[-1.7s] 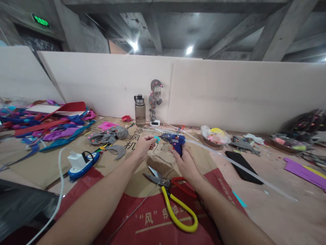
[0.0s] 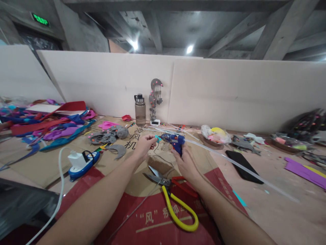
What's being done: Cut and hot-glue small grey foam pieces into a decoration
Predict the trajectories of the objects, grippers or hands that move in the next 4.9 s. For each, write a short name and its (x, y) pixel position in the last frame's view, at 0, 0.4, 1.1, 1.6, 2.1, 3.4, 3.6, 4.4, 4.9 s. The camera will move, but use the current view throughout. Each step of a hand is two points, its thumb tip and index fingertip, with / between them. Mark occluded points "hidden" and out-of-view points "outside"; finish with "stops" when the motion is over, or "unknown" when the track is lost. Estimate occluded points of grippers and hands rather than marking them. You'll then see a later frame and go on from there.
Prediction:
small turquoise foam star on grey string: (158, 139) (158, 139) (158, 139) (159, 139) (166, 146) (165, 145) (165, 145) (164, 143) (161, 139)
left hand: (159, 139)/(156, 141) (160, 139)/(156, 140) (159, 139)/(157, 140) (161, 139)/(157, 141) (169, 145)/(163, 147) (168, 144)/(162, 146) (168, 144)/(162, 146) (166, 142)/(161, 144) (162, 138)/(159, 140)
right hand: (173, 149)/(173, 144) (174, 149)/(173, 143) (175, 149)/(174, 142) (178, 144)/(179, 143) (176, 149)/(176, 148) stops

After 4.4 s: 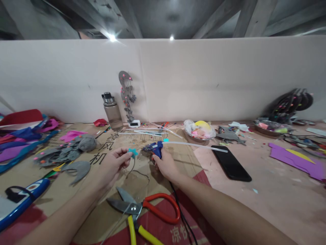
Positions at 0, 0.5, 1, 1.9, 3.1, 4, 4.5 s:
left hand: (135, 152)/(131, 154) (129, 149)/(127, 150) (129, 152)/(128, 152) (136, 155)/(137, 153) (137, 156)/(137, 156) (134, 155)/(134, 157) (134, 156)/(134, 156)

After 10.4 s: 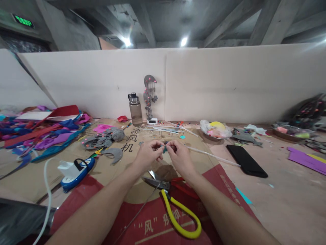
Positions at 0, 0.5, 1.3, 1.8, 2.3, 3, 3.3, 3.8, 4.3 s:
small turquoise foam star on grey string: (165, 148) (164, 146) (164, 146) (165, 147) (164, 146) (164, 146) (163, 146) (137, 130) (148, 137)
left hand: (166, 147)/(165, 148) (165, 147)/(164, 149) (164, 146)/(163, 148) (166, 147)/(164, 148) (166, 146)/(164, 147) (165, 144)/(163, 144) (163, 144)/(162, 145) (135, 126)/(133, 127) (148, 132)/(147, 134)
right hand: (168, 146)/(166, 148) (167, 147)/(166, 147) (167, 147)/(166, 149) (167, 147)/(167, 149) (167, 148)/(165, 149) (167, 147)/(167, 149) (166, 147)/(167, 149) (166, 145)/(164, 150) (177, 149)/(182, 153)

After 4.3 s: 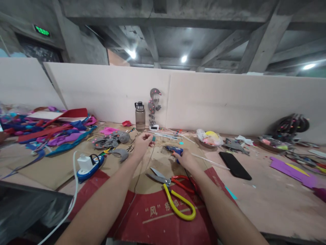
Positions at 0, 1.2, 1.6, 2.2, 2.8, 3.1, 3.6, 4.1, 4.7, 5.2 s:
blue hot glue gun: (176, 152) (177, 138) (175, 139) (173, 139) (173, 139) (173, 140) (173, 140) (173, 140) (173, 140) (176, 148)
small turquoise foam star on grey string: (153, 139) (156, 136) (157, 136) (157, 137) (157, 138) (157, 138) (156, 137) (157, 137) (156, 137) (160, 141)
left hand: (154, 135)/(152, 137) (156, 135)/(156, 135) (156, 135)/(156, 135) (157, 137)/(156, 137) (156, 136)/(156, 137) (157, 136)/(156, 137) (155, 136)/(155, 136) (156, 136)/(155, 137) (155, 135)/(155, 135) (159, 142)/(159, 141)
right hand: (176, 152)/(180, 155) (174, 146)/(175, 140) (172, 148)/(172, 141) (171, 148)/(171, 142) (171, 148)/(171, 142) (171, 149)/(170, 143) (171, 149)/(171, 143) (171, 149)/(171, 143) (172, 148)/(171, 142) (175, 152)/(180, 153)

